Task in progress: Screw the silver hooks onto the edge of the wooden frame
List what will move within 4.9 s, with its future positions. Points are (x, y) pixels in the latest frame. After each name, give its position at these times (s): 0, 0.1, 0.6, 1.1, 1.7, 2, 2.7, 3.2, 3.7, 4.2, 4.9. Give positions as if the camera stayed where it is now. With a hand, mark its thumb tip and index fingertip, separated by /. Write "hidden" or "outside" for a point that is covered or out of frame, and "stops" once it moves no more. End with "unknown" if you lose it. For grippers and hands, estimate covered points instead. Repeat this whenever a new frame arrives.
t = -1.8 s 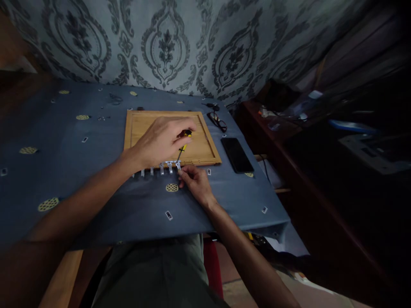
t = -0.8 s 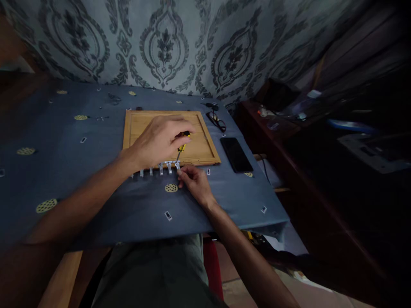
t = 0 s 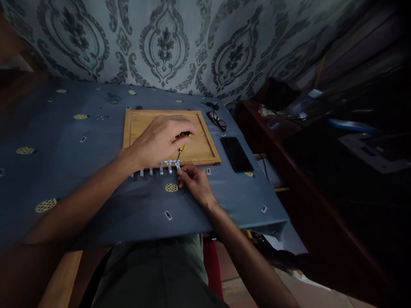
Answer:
yellow-handled screwdriver: (182, 149) (180, 148) (181, 148) (181, 146) (183, 148) (184, 150) (183, 148) (182, 148) (180, 138) (183, 142) (185, 144)
left hand: (187, 137)/(193, 136) (187, 137)/(191, 134) (187, 137)/(188, 136) (187, 137)/(188, 135) (188, 138)/(192, 138) (190, 139)/(192, 138) (189, 137)/(191, 140) (191, 137)/(195, 139) (185, 124)/(187, 123) (187, 130)/(188, 130) (191, 132)/(190, 132)

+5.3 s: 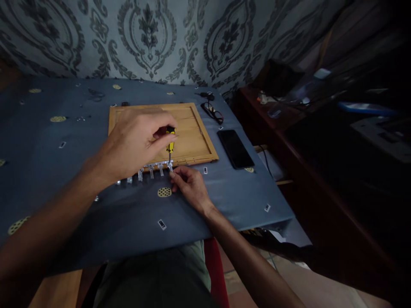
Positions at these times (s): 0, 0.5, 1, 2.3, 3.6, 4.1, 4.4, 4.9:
yellow-handled screwdriver: (171, 147) (170, 148) (168, 150) (162, 149) (168, 152) (164, 144) (154, 142) (158, 148)
left hand: (176, 134)/(175, 134) (175, 134)/(174, 134) (174, 136)/(171, 142) (169, 135)/(172, 136) (177, 135)/(174, 145) (172, 126)/(175, 131) (167, 121)/(167, 124) (170, 128)/(166, 138)

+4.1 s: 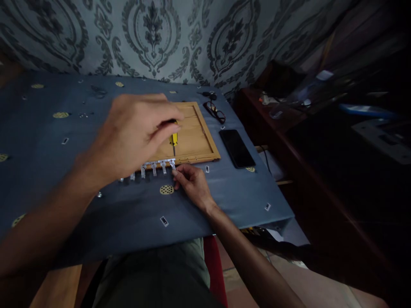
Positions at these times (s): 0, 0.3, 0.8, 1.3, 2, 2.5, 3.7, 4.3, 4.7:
yellow-handled screwdriver: (174, 140) (166, 137) (167, 144) (150, 134) (149, 119) (140, 135) (137, 135) stops
left hand: (179, 123)/(181, 129) (174, 118)/(173, 122) (176, 125)/(171, 136) (161, 114)/(160, 119) (142, 103)/(144, 101) (134, 133)/(129, 132) (86, 120)/(82, 115) (84, 120)/(78, 115) (83, 120)/(77, 117)

